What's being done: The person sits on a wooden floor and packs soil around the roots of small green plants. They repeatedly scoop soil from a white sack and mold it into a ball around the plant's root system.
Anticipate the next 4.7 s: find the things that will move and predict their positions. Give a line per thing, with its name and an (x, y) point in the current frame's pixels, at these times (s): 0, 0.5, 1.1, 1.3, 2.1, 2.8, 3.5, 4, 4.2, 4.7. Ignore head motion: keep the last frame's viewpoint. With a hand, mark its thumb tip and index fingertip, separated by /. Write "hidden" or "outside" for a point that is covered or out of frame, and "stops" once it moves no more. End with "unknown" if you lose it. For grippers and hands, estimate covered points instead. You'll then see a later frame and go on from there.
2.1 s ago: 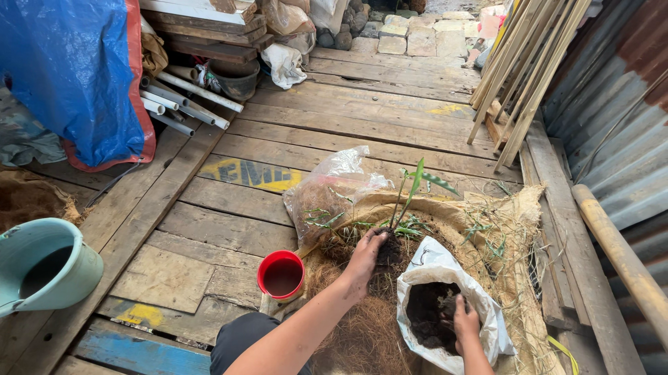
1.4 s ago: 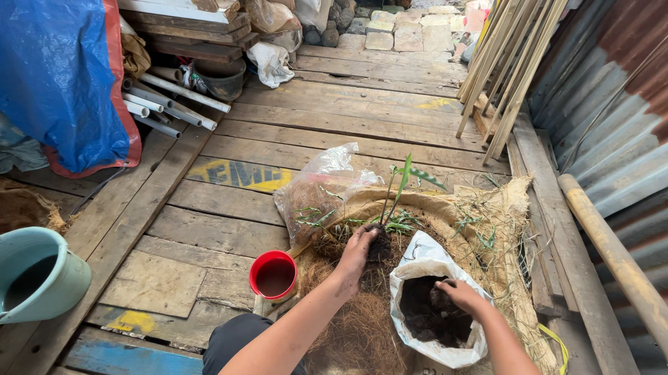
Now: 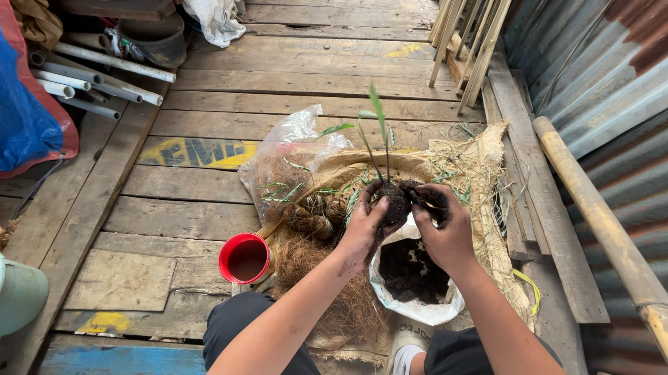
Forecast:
green seedling with soil root ball: (391, 202) (438, 209) (428, 208) (423, 208) (441, 226) (431, 223) (448, 201) (446, 210) (438, 209) (437, 206)
left hand: (384, 198)/(384, 185) (435, 213)/(439, 196) (437, 213)/(424, 194) (435, 212)/(428, 198) (443, 231)/(429, 199) (422, 206)/(431, 196) (441, 213)/(436, 186) (441, 211)/(440, 192) (435, 207)/(431, 192) (429, 200)/(428, 189)
right hand: (417, 209)/(421, 191) (455, 218)/(458, 203) (450, 252)/(448, 204) (458, 263)/(460, 203) (468, 225)/(440, 218) (447, 222)/(432, 209) (459, 202)/(453, 193) (456, 204)/(450, 196) (450, 205)/(445, 197) (431, 218)/(443, 195)

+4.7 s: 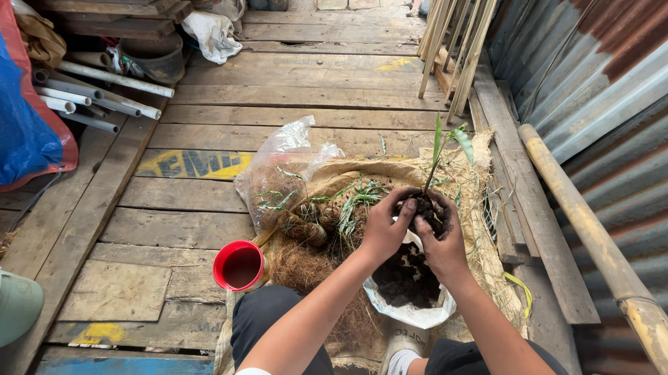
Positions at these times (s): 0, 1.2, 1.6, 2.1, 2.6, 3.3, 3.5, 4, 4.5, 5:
green seedling with soil root ball: (424, 207) (424, 211) (425, 210) (420, 212) (404, 215) (400, 218) (395, 216) (402, 224) (388, 210) (435, 206)
left hand: (415, 201)/(415, 191) (414, 208)/(413, 195) (411, 205)/(416, 192) (408, 202)/(414, 183) (383, 198)/(407, 213) (373, 197)/(406, 211) (367, 193)/(380, 193) (383, 196)/(414, 215) (358, 193)/(396, 202) (399, 206)/(418, 200)
right hand: (418, 219)/(429, 197) (415, 224)/(427, 203) (414, 223)/(432, 201) (413, 225)/(426, 203) (406, 225)/(415, 206) (413, 233)/(412, 221) (410, 234)/(410, 221) (414, 239)/(414, 229) (406, 236)/(404, 207) (420, 215)/(441, 192)

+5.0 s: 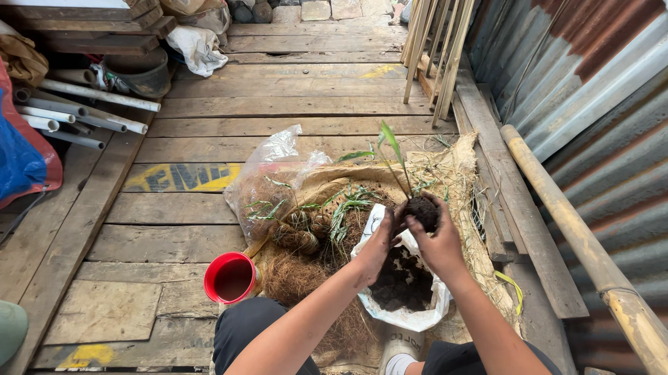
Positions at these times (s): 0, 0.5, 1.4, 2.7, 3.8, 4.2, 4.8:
green seedling with soil root ball: (421, 211) (414, 216) (417, 215) (424, 213) (378, 230) (398, 233) (388, 236)
left hand: (385, 212)/(404, 206) (404, 215)/(409, 206) (403, 227)/(396, 194) (399, 235)/(393, 199) (351, 208)/(372, 214) (373, 212)/(391, 224) (362, 224)/(374, 225)
right hand: (406, 220)/(425, 198) (407, 222)/(417, 200) (424, 213)/(426, 195) (422, 214)/(428, 199) (411, 224)/(405, 200) (429, 218)/(410, 201) (424, 220)/(418, 203)

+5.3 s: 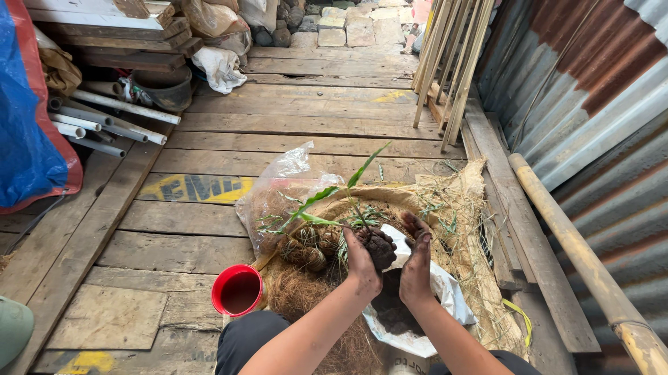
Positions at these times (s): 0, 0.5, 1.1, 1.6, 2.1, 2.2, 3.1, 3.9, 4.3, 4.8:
green seedling with soil root ball: (376, 246) (355, 236) (320, 234) (296, 228) (291, 221) (294, 219) (283, 215) (322, 215) (339, 226) (371, 255)
left hand: (343, 224)/(373, 227) (320, 231)/(346, 221) (297, 219)/(327, 213) (281, 218)/(305, 212) (275, 211)/(296, 207) (279, 209)/(299, 207) (266, 205)/(287, 200) (302, 201)/(317, 198) (339, 219)/(344, 210) (384, 256)/(371, 224)
right hand: (429, 236)/(408, 217) (375, 245)/(366, 219) (344, 228)/(333, 193) (312, 217)/(302, 184) (310, 211)/(303, 181) (314, 212)/(307, 183) (298, 201)/(292, 177) (337, 224)/(336, 197) (332, 253)/(351, 213) (362, 284)/(386, 242)

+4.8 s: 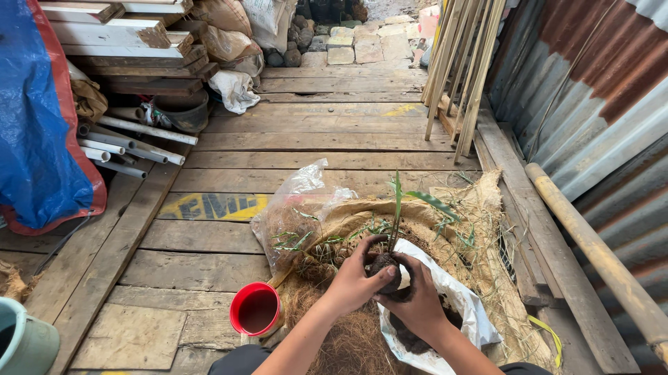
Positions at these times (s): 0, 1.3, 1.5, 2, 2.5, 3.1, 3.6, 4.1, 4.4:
green seedling with soil root ball: (385, 269) (386, 260) (384, 259) (386, 264) (385, 263) (383, 266) (381, 266) (377, 270) (361, 265)
left hand: (399, 270)/(385, 238) (401, 282)/(382, 245) (398, 277)/(379, 247) (399, 281)/(384, 252) (400, 283)/(377, 244) (367, 258)/(387, 245) (387, 271)/(378, 256) (384, 270)/(382, 258) (368, 259)/(366, 250)
right hand: (377, 298)/(400, 256) (389, 286)/(399, 246) (386, 286)/(402, 249) (382, 290)/(400, 252) (383, 290)/(399, 252) (380, 290)/(395, 253) (375, 298)/(394, 250) (371, 302)/(390, 253) (376, 308)/(383, 263)

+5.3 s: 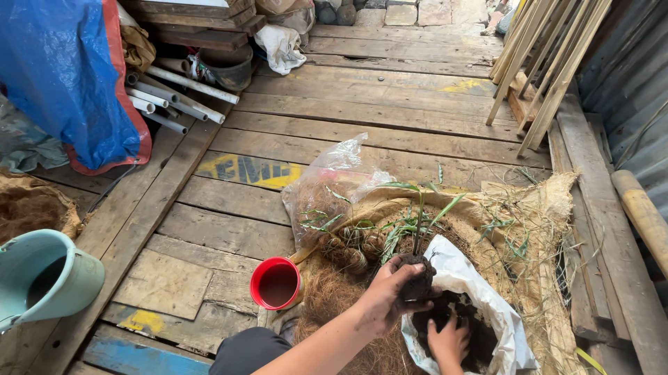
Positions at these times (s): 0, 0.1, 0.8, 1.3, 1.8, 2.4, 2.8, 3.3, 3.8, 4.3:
green seedling with soil root ball: (414, 277) (415, 278) (405, 270) (401, 268) (405, 269) (417, 267) (423, 266) stops
left hand: (418, 266)/(403, 257) (420, 267)/(408, 261) (404, 254)/(402, 253) (403, 251)/(404, 252) (409, 254)/(409, 254) (426, 260)/(422, 256) (433, 261)/(427, 255) (436, 262)/(428, 254) (435, 262)/(427, 253) (439, 268)/(428, 256)
right hand: (427, 315)/(455, 304) (420, 321)/(450, 308) (429, 336)/(447, 323) (451, 314)/(463, 320) (457, 331)/(477, 315) (471, 316)/(484, 313) (474, 310)/(476, 301) (468, 305)/(472, 298) (480, 275)/(491, 307) (466, 290)/(482, 269)

